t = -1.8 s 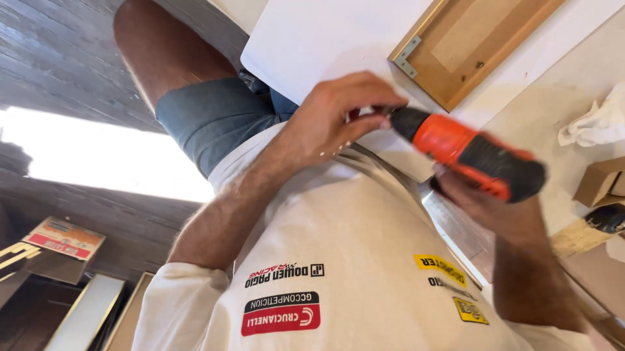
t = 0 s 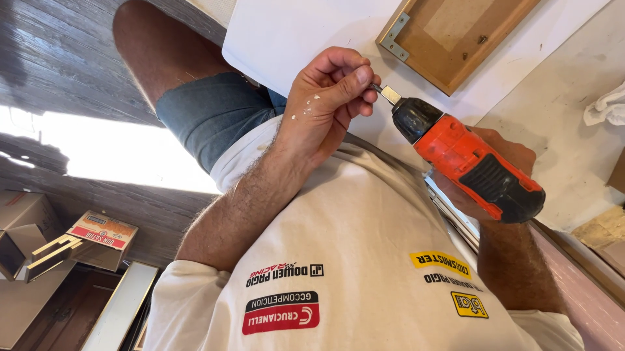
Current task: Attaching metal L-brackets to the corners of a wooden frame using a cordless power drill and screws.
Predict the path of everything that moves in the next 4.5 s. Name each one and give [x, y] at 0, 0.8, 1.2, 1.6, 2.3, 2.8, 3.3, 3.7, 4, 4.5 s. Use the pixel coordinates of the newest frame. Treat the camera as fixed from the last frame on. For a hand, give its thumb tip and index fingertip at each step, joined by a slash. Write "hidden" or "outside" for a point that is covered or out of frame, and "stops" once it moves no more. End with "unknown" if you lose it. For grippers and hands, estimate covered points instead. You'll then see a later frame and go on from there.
orange and black cordless drill: [467, 161] [465, 152] [490, 125] [477, 120] [478, 117] [477, 117] [494, 85] [494, 74] [488, 70] [489, 70]
small screw: [372, 86] [365, 102] [377, 70] [389, 41] [395, 45] stops
left hand: [367, 75]/[365, 67] [365, 100]/[360, 90] [384, 79]/[389, 73] [392, 51]/[388, 3] [396, 54]/[393, 4] [396, 55]/[395, 7] [398, 50]/[393, 4] [402, 55]/[393, 2] [403, 51]/[390, 5] [399, 56]/[390, 4]
right hand: [467, 161]/[481, 159] [433, 159]/[446, 151] [459, 153]/[479, 132] [475, 132]/[481, 102] [472, 130]/[486, 103] [473, 134]/[486, 101] [487, 109]/[499, 93] [486, 96]/[496, 77] [478, 90]/[489, 68] [481, 92]/[489, 73]

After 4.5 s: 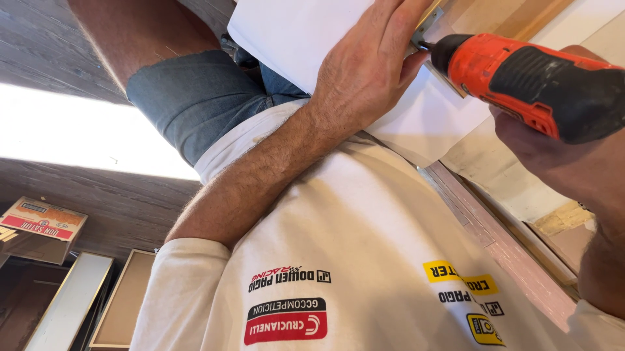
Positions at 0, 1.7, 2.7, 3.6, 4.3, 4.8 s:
orange and black cordless drill: [522, 80] outside outside stops
wooden frame: [493, 16] outside outside stops
metal L-bracket: hidden hidden [436, 68] [403, 97] [441, 43] [442, 43]
left hand: [417, 52]/outside outside [417, 61]/[442, 44] [399, 99]/[421, 78] [413, 33]/[451, 7] [423, 20]/[438, 13]
right hand: [505, 101]/[516, 81] outside [444, 71]/[454, 41] [413, 98]/[423, 85] [451, 34]/[468, 5] [455, 33]/[470, 7]

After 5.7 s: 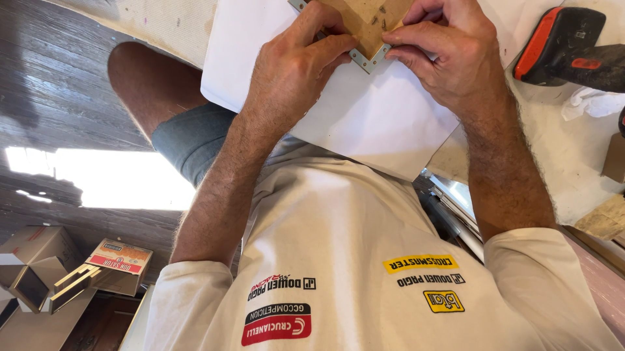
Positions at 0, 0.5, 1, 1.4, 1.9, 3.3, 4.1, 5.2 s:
orange and black cordless drill: [574, 55] [574, 55] [574, 55] [574, 55] [574, 55] [581, 85] [518, 42] [489, 107]
small screw: hidden hidden hidden hidden hidden hidden [388, 26] [378, 108]
left hand: [346, 49]/[353, 40] [347, 47]/[353, 42] [345, 47]/[352, 40] [347, 46]/[351, 41] [347, 45]/[354, 40] [329, 44]/[328, 38] [328, 44]/[327, 38] [385, 113]/[389, 95]
right hand: [384, 46]/[388, 33] [383, 46]/[388, 34] [387, 46]/[393, 28] [386, 44]/[390, 34] [386, 44]/[391, 36] [557, 98]/[539, 91] [493, 64]/[487, 53] [471, 142]/[446, 132]

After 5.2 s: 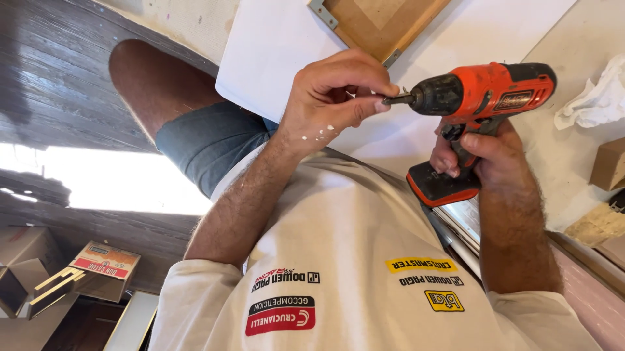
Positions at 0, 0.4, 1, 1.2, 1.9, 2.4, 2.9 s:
orange and black cordless drill: [483, 105] [488, 105] [501, 126] [501, 126] [440, 159] [504, 149] [578, 80]
small screw: [382, 101] [384, 90] [376, 80] [377, 80] [386, 98] [391, 106] hidden
left hand: [389, 106]/[393, 89] [382, 97]/[376, 87] [373, 71]/[368, 75] [370, 67]/[366, 73] [353, 90]/[350, 107] [388, 101]/[385, 88] [377, 73]/[374, 67]
right hand: [466, 139]/[442, 130] [468, 139]/[446, 127] [465, 146]/[469, 141] [464, 146]/[467, 143] [432, 172]/[443, 141] [466, 155]/[490, 142] [543, 88]/[575, 51]

